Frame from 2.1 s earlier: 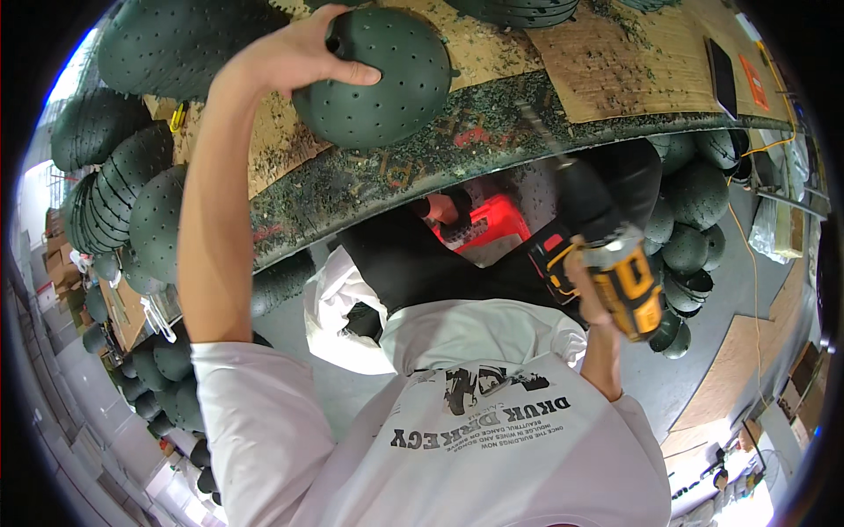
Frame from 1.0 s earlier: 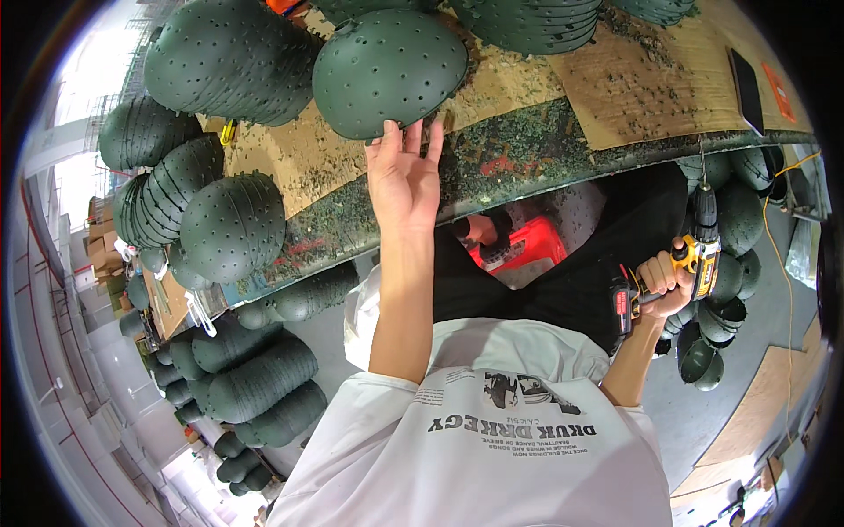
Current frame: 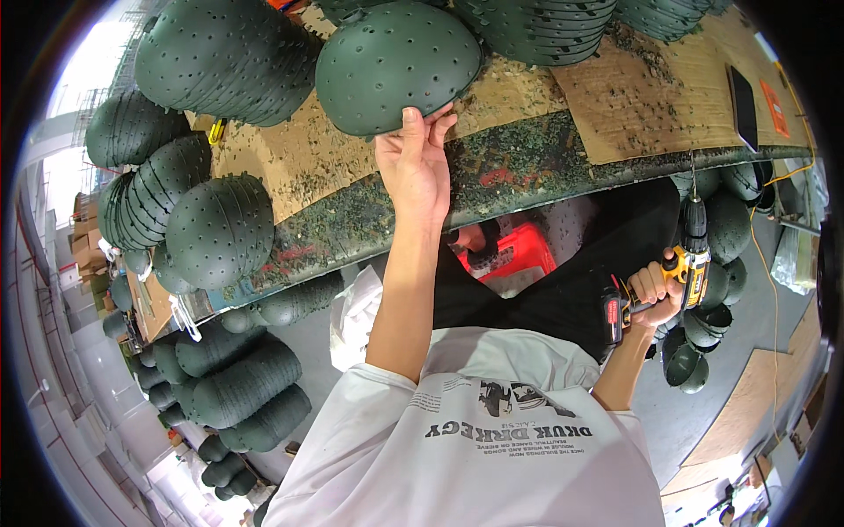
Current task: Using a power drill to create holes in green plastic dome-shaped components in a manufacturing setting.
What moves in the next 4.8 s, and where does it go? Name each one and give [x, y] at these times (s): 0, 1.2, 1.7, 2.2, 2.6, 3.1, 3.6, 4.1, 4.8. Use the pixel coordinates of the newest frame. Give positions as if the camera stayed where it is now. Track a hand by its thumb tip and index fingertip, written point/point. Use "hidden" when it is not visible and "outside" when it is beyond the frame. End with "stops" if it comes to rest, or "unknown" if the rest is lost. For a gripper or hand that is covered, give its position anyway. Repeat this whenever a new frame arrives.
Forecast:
yellow and black cordless drill: [691, 266] [685, 256] [686, 254] [688, 260] [690, 260] [647, 218] [578, 157] [577, 143] [444, 142]
green perforated plastic dome: [397, 69] [375, 69] [381, 79] [373, 114] [373, 119] [383, 116] stops
left hand: [415, 108]/[413, 92] [348, 99]/[342, 78] [349, 122]/[357, 116] [302, 161]/[315, 148] [301, 180]/[297, 160] [391, 138]/[317, 88] [398, 139]/[321, 86] [397, 138]/[322, 85] [397, 138]/[331, 82]
right hand: [673, 282]/[669, 249] [666, 275]/[662, 243] [666, 273]/[661, 242] [667, 277]/[664, 246] [666, 280]/[662, 250] [598, 257]/[594, 209] [560, 218]/[546, 186] [567, 218]/[541, 185] [485, 191]/[451, 121]

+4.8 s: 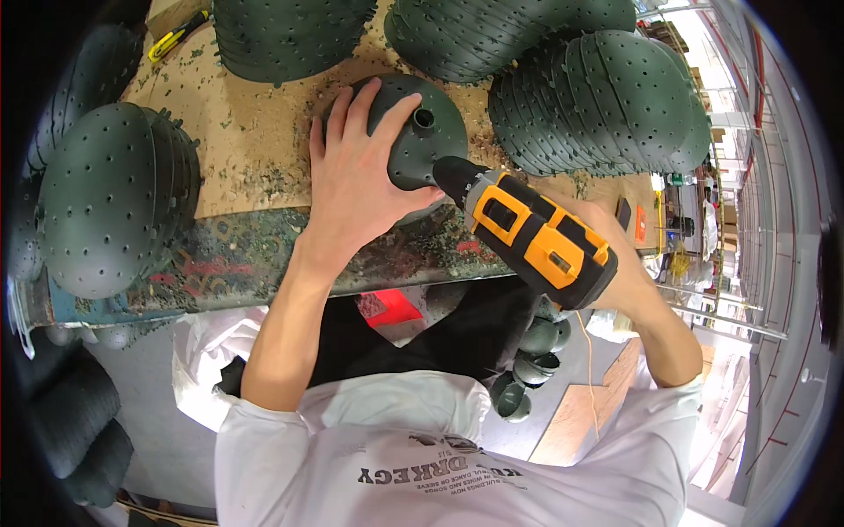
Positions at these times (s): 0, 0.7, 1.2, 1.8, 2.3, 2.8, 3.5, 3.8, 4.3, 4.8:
yellow and black cordless drill: [525, 231] [655, 243] [650, 239] [634, 249] [626, 253] [574, 224] [655, 232] [652, 220] [650, 206] [587, 172]
left hand: [426, 183]/[421, 93] [443, 162]/[426, 97] [436, 160]/[425, 99] [436, 171]/[427, 99] [431, 184]/[426, 98] stops
right hand: [549, 280]/[546, 222] [626, 290]/[627, 256] [627, 278]/[621, 249] [617, 289]/[598, 267] [614, 292]/[599, 264] [575, 275]/[563, 209] [632, 277]/[630, 249] [627, 274]/[620, 238] [642, 254]/[622, 237] [603, 239]/[580, 188]

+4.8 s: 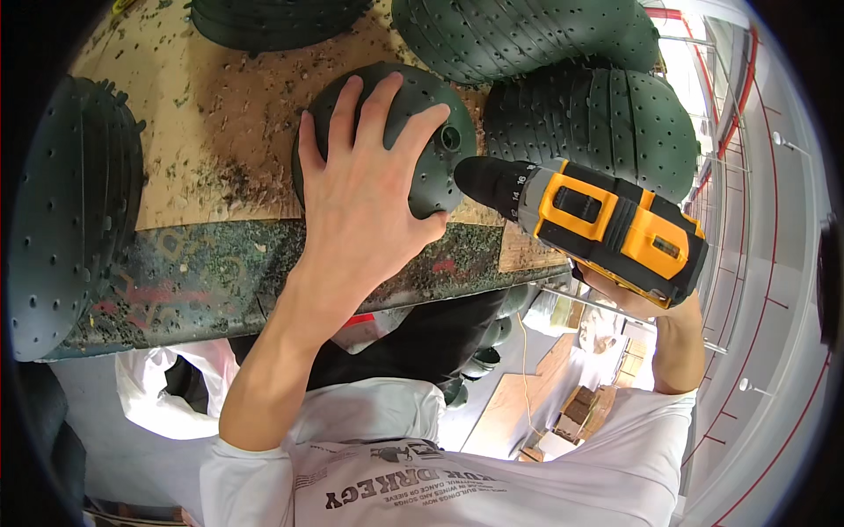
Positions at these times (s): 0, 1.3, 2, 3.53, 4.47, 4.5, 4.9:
yellow and black cordless drill: [584, 217] [567, 357] [433, 312] [416, 324] [419, 334] [424, 335] [457, 339]
green perforated plastic dome: [385, 145] [405, 167] [388, 162] [400, 170] [410, 180] [410, 178] [402, 176]
left hand: [418, 208]/[438, 112] [431, 177]/[413, 100] [414, 147]/[381, 60] [424, 151]/[402, 74] [435, 155]/[424, 83] [433, 155]/[421, 83] [418, 149]/[412, 77]
right hand: [588, 284]/[576, 234] [533, 374]/[533, 334] [408, 336]/[411, 327] [399, 340]/[398, 330] [394, 344]/[411, 327] [401, 344]/[418, 328] [432, 346]/[435, 333]

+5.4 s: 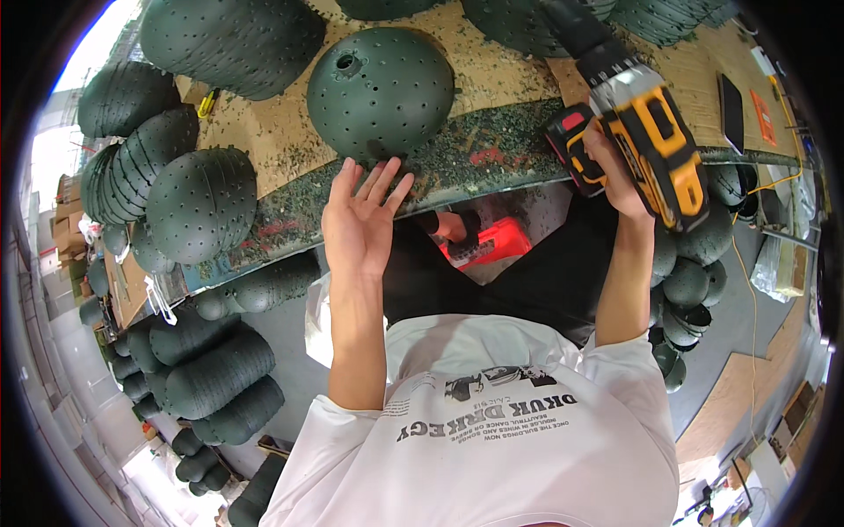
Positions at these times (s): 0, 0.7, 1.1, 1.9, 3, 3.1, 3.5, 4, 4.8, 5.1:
yellow and black cordless drill: [640, 125] [619, 103] [623, 110] [626, 112] stops
green perforated plastic dome: [381, 95] [339, 55] [341, 46] [351, 51] stops
left hand: [351, 163]/[365, 160] [305, 98]/[311, 78] [326, 83]/[335, 64] [316, 74]/[325, 51] [319, 71]/[327, 50] [320, 70]/[328, 50] [318, 70]/[325, 49] [320, 72]/[337, 62] [325, 75]/[338, 76] [325, 73]/[338, 79]
right hand: [591, 137]/[598, 121] [578, 130]/[583, 111] [580, 129]/[587, 114] stops

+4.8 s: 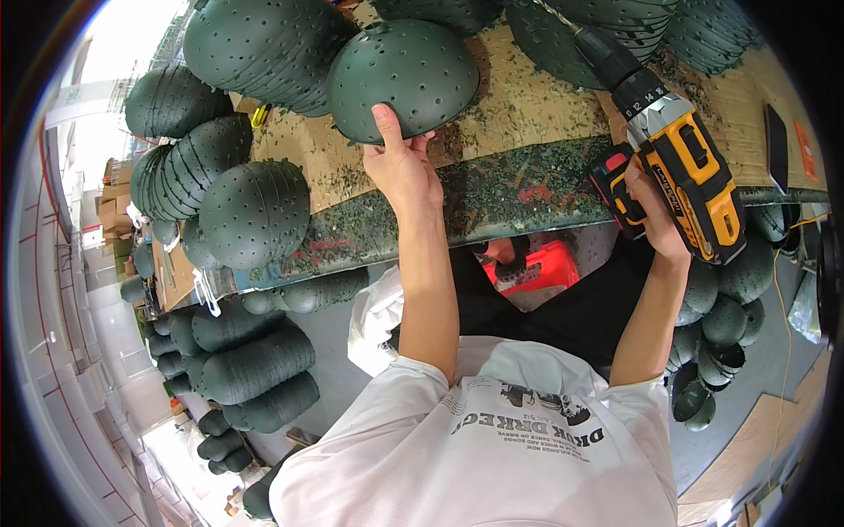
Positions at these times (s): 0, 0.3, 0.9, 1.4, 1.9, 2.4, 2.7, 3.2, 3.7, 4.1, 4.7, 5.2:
yellow and black cordless drill: [677, 153] [676, 153] [680, 154] [685, 205] [552, 260] [551, 263] [540, 255] [597, 292] [567, 276] [544, 266] [529, 261] [606, 294]
green perforated plastic dome: [402, 82] [401, 79] [404, 82] [408, 86] [410, 90] [412, 91] [415, 92] [413, 97] [412, 101] [411, 103] [411, 104] [403, 108]
left hand: [375, 106]/[388, 104] [375, 103]/[388, 107] [410, 120]/[393, 110] [435, 136]/[416, 116] [440, 138]/[419, 117] [446, 139]/[423, 119] [452, 146]/[428, 125] [433, 146]/[416, 128] [437, 144]/[423, 134] [439, 147]/[426, 134] [443, 152]/[426, 134] [423, 151]/[413, 140]
right hand: [629, 172]/[636, 153] [629, 174]/[636, 155] [631, 172]/[636, 154] [624, 213]/[641, 192] [527, 279]/[532, 242] [531, 283]/[534, 247] [521, 287]/[537, 258] [564, 317]/[563, 304] [536, 296]/[547, 264] [519, 292]/[524, 257] [518, 290]/[526, 267] [567, 313]/[564, 297]

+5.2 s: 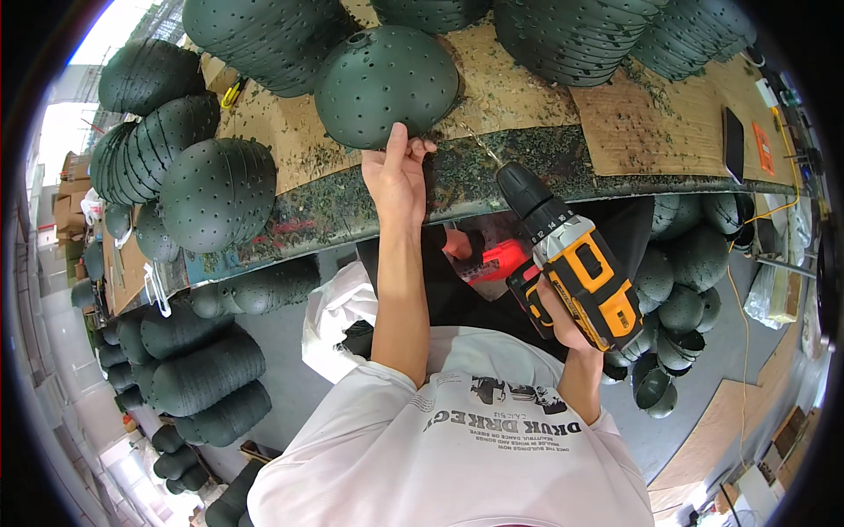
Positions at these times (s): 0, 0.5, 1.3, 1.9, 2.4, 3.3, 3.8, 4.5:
yellow and black cordless drill: [580, 266] [569, 269] [603, 292] [612, 280] [590, 198] [552, 176] [551, 172] [533, 135]
green perforated plastic dome: [386, 87] [386, 86] [391, 122] [365, 127] [365, 124] [358, 122] stops
left hand: [404, 128]/[395, 117] [413, 131]/[399, 120] [347, 173]/[343, 152] [283, 151]/[285, 146] [400, 148]/[326, 94] [398, 143]/[334, 92] stops
right hand: [542, 287]/[541, 269] [543, 283]/[539, 276] [561, 298]/[555, 287] [572, 291]/[576, 261] [561, 234]/[538, 214] [540, 220]/[511, 182] [539, 222]/[513, 188] [560, 193]/[515, 134]

